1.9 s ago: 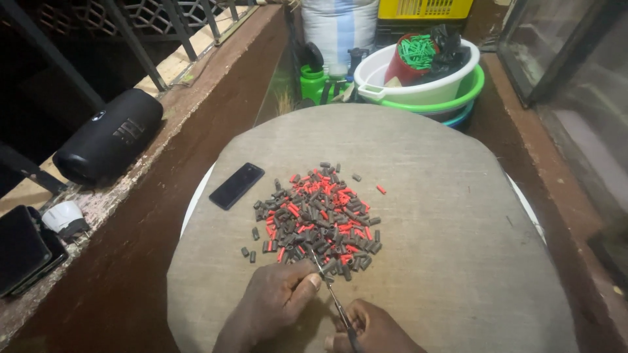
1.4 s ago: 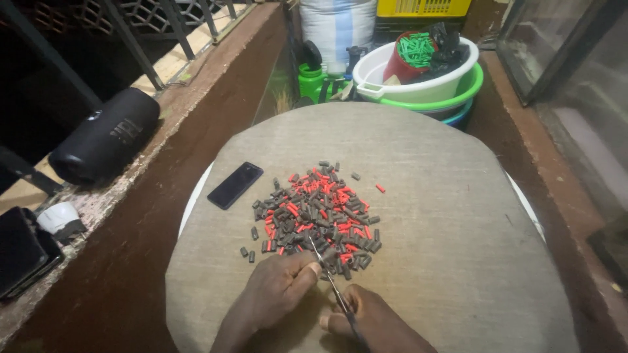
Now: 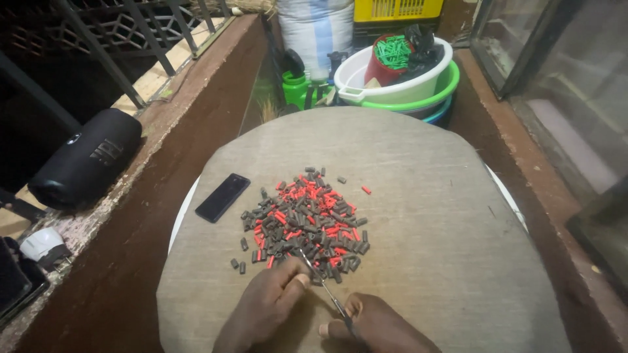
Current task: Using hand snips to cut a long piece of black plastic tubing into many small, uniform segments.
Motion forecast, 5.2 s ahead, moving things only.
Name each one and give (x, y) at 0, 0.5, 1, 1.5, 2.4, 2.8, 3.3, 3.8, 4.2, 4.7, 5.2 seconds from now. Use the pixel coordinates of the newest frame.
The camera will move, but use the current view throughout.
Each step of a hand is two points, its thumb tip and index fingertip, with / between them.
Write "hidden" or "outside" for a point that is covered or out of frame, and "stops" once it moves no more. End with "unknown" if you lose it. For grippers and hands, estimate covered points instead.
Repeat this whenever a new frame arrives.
black plastic tubing: (309, 276) (300, 262) (313, 272) (316, 277) (315, 272) (313, 267) (313, 270) (312, 267) (310, 269) (306, 260) (314, 272)
left hand: (303, 277)/(297, 285) (290, 273)/(304, 267) (303, 281)/(309, 282) (307, 279)/(307, 285) (306, 279)/(306, 295) (303, 271)/(294, 295) (304, 273)/(303, 296) (307, 267)/(312, 288) (304, 272)/(314, 279) (297, 269)/(313, 265) (304, 282)/(315, 276)
right hand: (321, 329)/(341, 325) (323, 335)/(347, 324) (314, 323)/(325, 321) (318, 329)/(337, 322) (315, 330)/(338, 320) (310, 322)/(337, 312) (316, 330)/(346, 323) (324, 321)/(336, 314) (327, 328)/(355, 328) (327, 332)/(338, 319) (323, 330)/(347, 322)

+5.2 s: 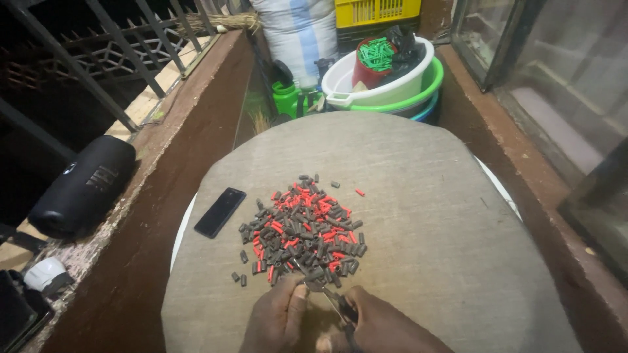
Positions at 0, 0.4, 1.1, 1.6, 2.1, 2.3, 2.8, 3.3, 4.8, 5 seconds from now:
black plastic tubing: (312, 277) (306, 274) (307, 272) (313, 276) (308, 271) (306, 274) (308, 275) (299, 265) (308, 279) (308, 280)
left hand: (303, 287)/(314, 281) (297, 284)/(301, 289) (300, 278)/(296, 297) (304, 284)/(302, 301) (299, 277)/(296, 299) (301, 277)/(301, 301) (304, 279)/(312, 279) (292, 276)/(306, 266) (300, 281)/(297, 298) (304, 284)/(300, 297)
right hand: (323, 334)/(347, 324) (309, 331)/(328, 317) (311, 325)/(316, 293) (315, 333)/(338, 314) (321, 320)/(335, 308) (329, 318)/(331, 307) (338, 334)/(357, 326) (332, 342)/(360, 329) (319, 331)/(332, 322) (305, 338)/(309, 308)

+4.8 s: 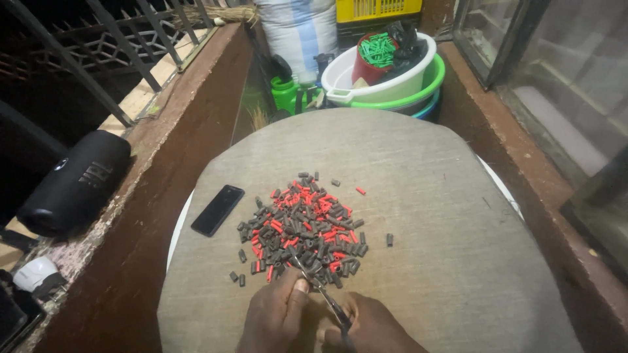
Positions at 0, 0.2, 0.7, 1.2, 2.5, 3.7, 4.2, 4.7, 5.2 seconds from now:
metal scissors with dark handles: (324, 292) (327, 294) (322, 289) (325, 291) (356, 297) (330, 306) (324, 301) (327, 295) (325, 291)
black plastic tubing: (309, 278) (310, 280) (308, 271) (309, 279) (318, 301) (303, 275) (308, 281) (315, 282) (311, 270)
left hand: (301, 281)/(298, 298) (305, 284)/(301, 297) (301, 274)/(296, 293) (301, 282)/(300, 298) (313, 310)/(323, 298) (293, 287)/(304, 292) (297, 288)/(306, 295) (305, 285)/(311, 294) (303, 282)/(304, 289)
right hand: (321, 332)/(333, 323) (308, 340)/(311, 309) (321, 322)/(332, 313) (307, 333)/(324, 328) (346, 338)/(360, 330) (312, 349)/(329, 338) (308, 350)/(332, 323) (317, 338)/(339, 324) (315, 333)/(321, 300)

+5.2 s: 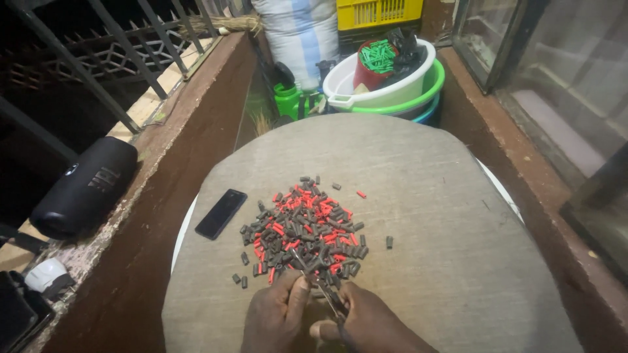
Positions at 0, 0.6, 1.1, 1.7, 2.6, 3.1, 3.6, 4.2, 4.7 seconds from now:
metal scissors with dark handles: (325, 289) (326, 290) (326, 288) (327, 287) (335, 303) (325, 300) (326, 293) (325, 289) (329, 292)
black plastic tubing: (311, 270) (315, 276) (312, 274) (310, 275) (302, 278) (306, 280) (308, 277) (310, 276) (315, 279)
left hand: (303, 280)/(305, 288) (308, 282)/(307, 305) (308, 280)/(312, 298) (305, 281)/(309, 293) (297, 289)/(304, 285) (300, 291)/(304, 290) (304, 287)/(300, 300) stops
right hand: (315, 330)/(321, 299) (315, 338)/(302, 313) (330, 316)/(338, 312) (340, 322)/(353, 321) (324, 345)/(351, 325) (311, 343)/(320, 306) (316, 336)/(342, 318) (328, 319)/(337, 311) (322, 338)/(336, 325)

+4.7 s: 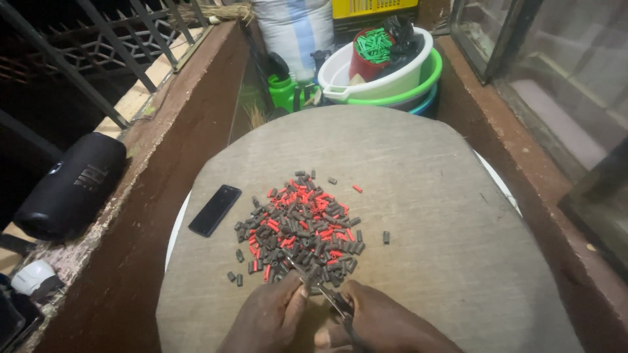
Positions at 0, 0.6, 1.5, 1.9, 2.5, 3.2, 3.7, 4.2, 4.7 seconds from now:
metal scissors with dark handles: (325, 292) (326, 285) (324, 298) (317, 298) (317, 294) (319, 293) (318, 298) (360, 295) (370, 232)
black plastic tubing: (311, 277) (312, 277) (301, 281) (300, 281) (305, 282) (307, 285) (302, 288) hidden hidden
left hand: (303, 291)/(300, 298) (308, 282)/(306, 291) (295, 291)/(306, 296) (291, 290)/(297, 298) (300, 289)/(299, 295) (300, 288)/(295, 310) (294, 292)/(291, 310) (288, 309)/(289, 292) (326, 312)/(313, 310)
right hand: (318, 340)/(332, 325) (333, 323)/(336, 319) (314, 344)/(330, 314) (304, 347)/(312, 323) (307, 345)/(316, 338) (314, 334)/(327, 325) (320, 334)/(334, 326) (357, 310)/(373, 306) (373, 256)/(359, 243)

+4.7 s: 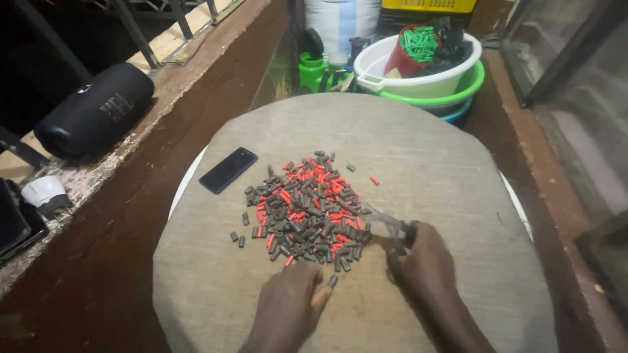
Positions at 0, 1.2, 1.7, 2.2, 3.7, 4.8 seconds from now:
metal scissors with dark handles: (391, 223) (377, 187) (402, 190) (397, 201) (432, 225) (375, 195)
left hand: (326, 290)/(314, 286) (312, 288)/(311, 287) (312, 291)/(308, 296) (314, 290)/(309, 296) (256, 313)/(244, 298) outside
right hand: (389, 246)/(377, 231) (367, 221)/(375, 205) (381, 211)/(386, 201) (380, 216)/(386, 208) (412, 232)/(414, 237) (360, 229)/(363, 212)

